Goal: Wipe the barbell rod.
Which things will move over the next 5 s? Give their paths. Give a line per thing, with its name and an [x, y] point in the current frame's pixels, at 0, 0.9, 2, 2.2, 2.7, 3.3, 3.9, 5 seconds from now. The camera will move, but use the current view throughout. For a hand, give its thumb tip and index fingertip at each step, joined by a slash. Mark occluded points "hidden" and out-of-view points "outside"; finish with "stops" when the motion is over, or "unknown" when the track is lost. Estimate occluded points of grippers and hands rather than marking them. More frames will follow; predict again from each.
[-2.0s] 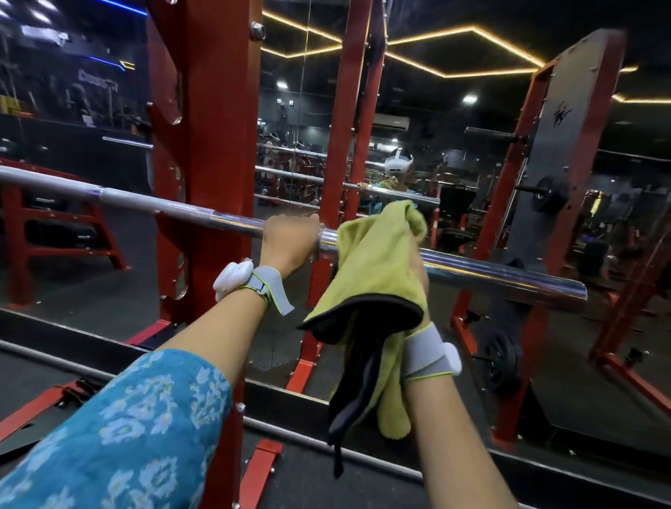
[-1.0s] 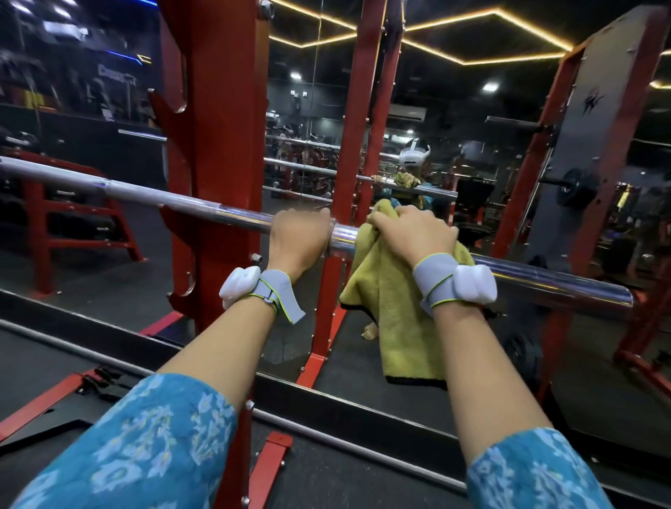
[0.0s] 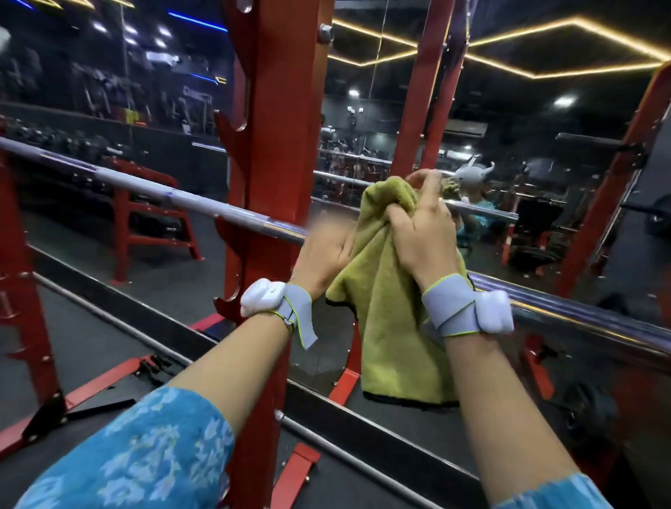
yellow-green cloth with black trim: [396, 294] [373, 304] [287, 283] [310, 298] [299, 290] [306, 295] [305, 283] [297, 295]
left hand: [355, 224]/[349, 244] [264, 210]/[263, 218] [265, 216]/[265, 229] stops
right hand: [394, 208]/[407, 183] [337, 260]/[362, 243] [277, 250]/[289, 222] [305, 259]/[318, 233] [293, 251]/[307, 224] [298, 242]/[319, 230] [293, 235]/[329, 237] [288, 242]/[310, 209]

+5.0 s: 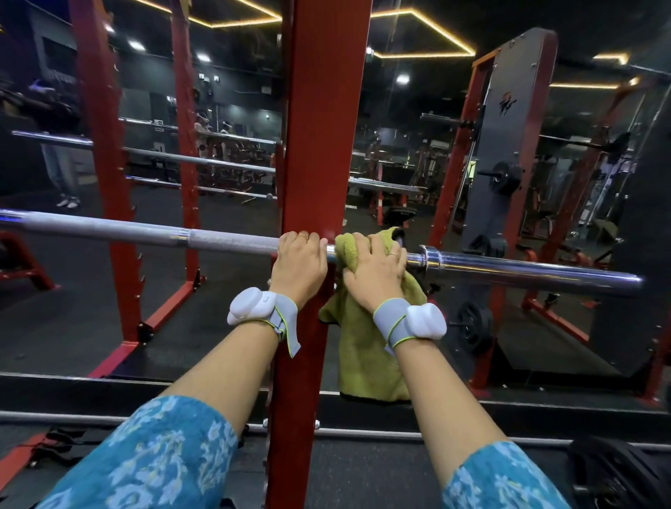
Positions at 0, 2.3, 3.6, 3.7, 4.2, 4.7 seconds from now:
yellow-green cloth with black trim: [372, 313] [361, 342] [329, 293] [332, 292] [307, 329] [250, 289]
left hand: [318, 239]/[310, 254] [320, 239]/[310, 252] [239, 222]/[222, 244] [232, 227]/[218, 253] [208, 237]/[199, 236] [143, 227]/[136, 221]
right hand: [346, 265]/[357, 228] [370, 292]/[367, 289] [294, 277]/[292, 242] [300, 277]/[285, 242] [291, 256]/[288, 223] [225, 270]/[237, 248]

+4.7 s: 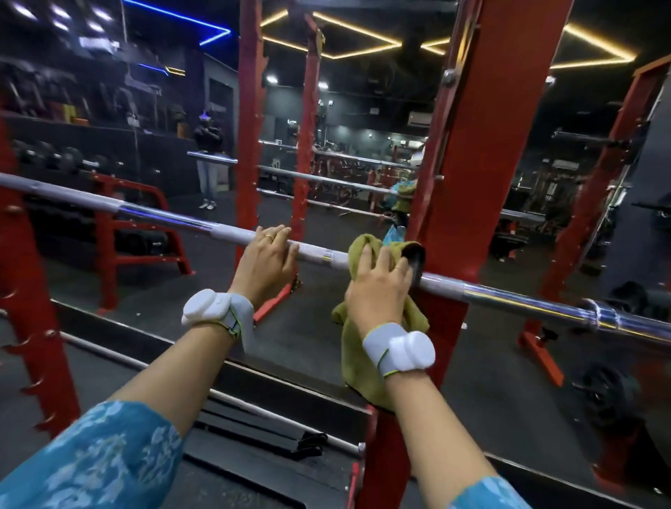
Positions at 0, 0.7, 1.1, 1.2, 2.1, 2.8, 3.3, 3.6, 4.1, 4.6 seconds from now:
yellow-green cloth with black trim: [377, 315] [347, 311] [336, 310] [333, 307] [356, 326] [354, 325] [356, 322] [329, 315] [341, 322] [356, 326]
left hand: [296, 245]/[286, 238] [304, 229]/[290, 253] [305, 229]/[294, 251] [307, 231]/[295, 252] [307, 235]/[298, 252] [319, 239]/[301, 261] [326, 231]/[321, 238] [323, 233]/[322, 241] [313, 235]/[317, 251] [311, 238]/[315, 254]
right hand: [358, 293]/[368, 272] [325, 267]/[340, 249] [320, 261]/[337, 243] [316, 265]/[334, 240] [358, 267]/[376, 249] [353, 275]/[380, 249] [361, 283]/[385, 256] [323, 280]/[346, 251] [331, 277]/[355, 247] [355, 269]/[373, 242]

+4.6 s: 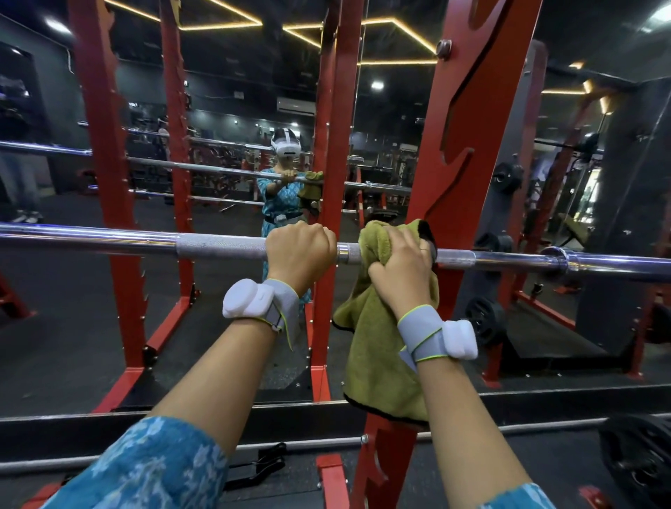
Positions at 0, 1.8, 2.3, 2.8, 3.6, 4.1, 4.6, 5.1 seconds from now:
yellow-green cloth with black trim: [388, 320] [367, 366] [381, 320] [348, 310] [373, 316] [367, 318] [354, 324] [340, 321]
left hand: [323, 232]/[314, 251] [325, 231]/[318, 234] [302, 221]/[277, 229] [271, 220]/[250, 234] [270, 221]/[251, 234] [266, 229]/[246, 254] stops
right hand: [377, 260]/[381, 227] [372, 308]/[358, 298] [380, 267]/[390, 220] [311, 286]/[296, 240] [348, 270]/[343, 234] [346, 287]/[332, 236] [337, 303]/[323, 252] [321, 309]/[307, 254]

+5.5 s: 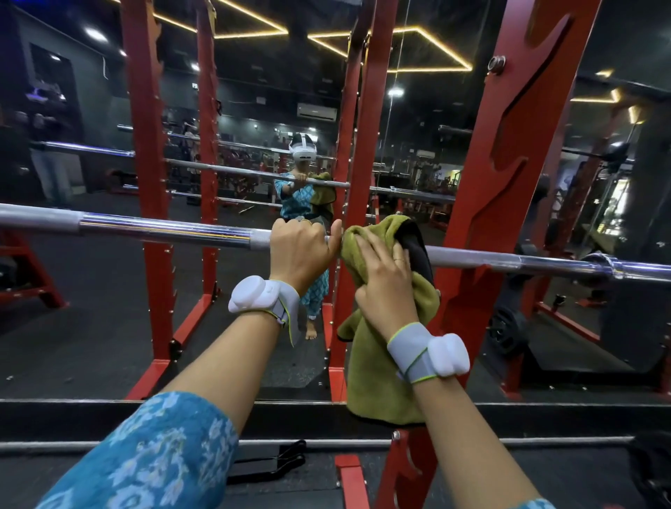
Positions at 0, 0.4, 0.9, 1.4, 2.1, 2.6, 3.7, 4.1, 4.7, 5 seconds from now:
yellow-green cloth with black trim: [388, 317] [408, 320] [411, 319] [411, 318] [384, 317] [350, 321] [322, 312] [318, 312] [313, 305] [334, 302]
left hand: [334, 219]/[310, 248] [338, 256]/[311, 244] [319, 250]/[317, 240] [309, 266]/[315, 258] [307, 265]/[315, 250] [250, 256]/[247, 247] [268, 238]/[257, 236] [265, 245]/[256, 236] [258, 236]/[249, 233] [252, 245]/[247, 240]
right hand: [370, 285]/[357, 232] [381, 249]/[376, 229] [384, 242]/[384, 231] [382, 243]/[378, 231] [350, 257]/[348, 226] [320, 268]/[323, 233] [297, 278]/[281, 233] [289, 252]/[284, 219] [285, 269]/[274, 235] [310, 279]/[300, 233]

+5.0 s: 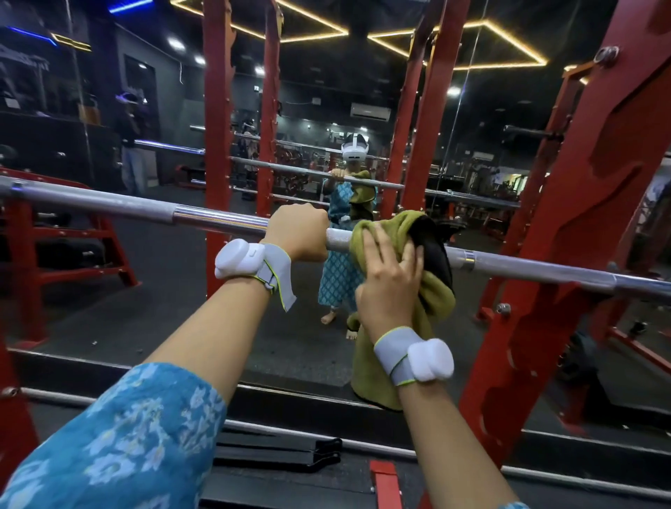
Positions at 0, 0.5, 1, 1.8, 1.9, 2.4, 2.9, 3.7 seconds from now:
yellow-green cloth with black trim: [398, 306] [420, 304] [422, 306] [393, 317] [379, 315] [402, 316] [394, 318] [353, 296]
left hand: [318, 243]/[313, 237] [316, 244]/[314, 237] [318, 243]/[316, 235] [304, 264]/[313, 246] [314, 249]/[312, 245] [318, 243]/[316, 235] [318, 242]/[317, 234] [271, 243]/[266, 223]
right hand: [375, 281]/[367, 234] [396, 279]/[390, 234] [400, 290]/[391, 239] [367, 276]/[366, 232] [357, 283]/[342, 236] [381, 280]/[376, 232] [365, 291]/[359, 234] [325, 264]/[331, 226]

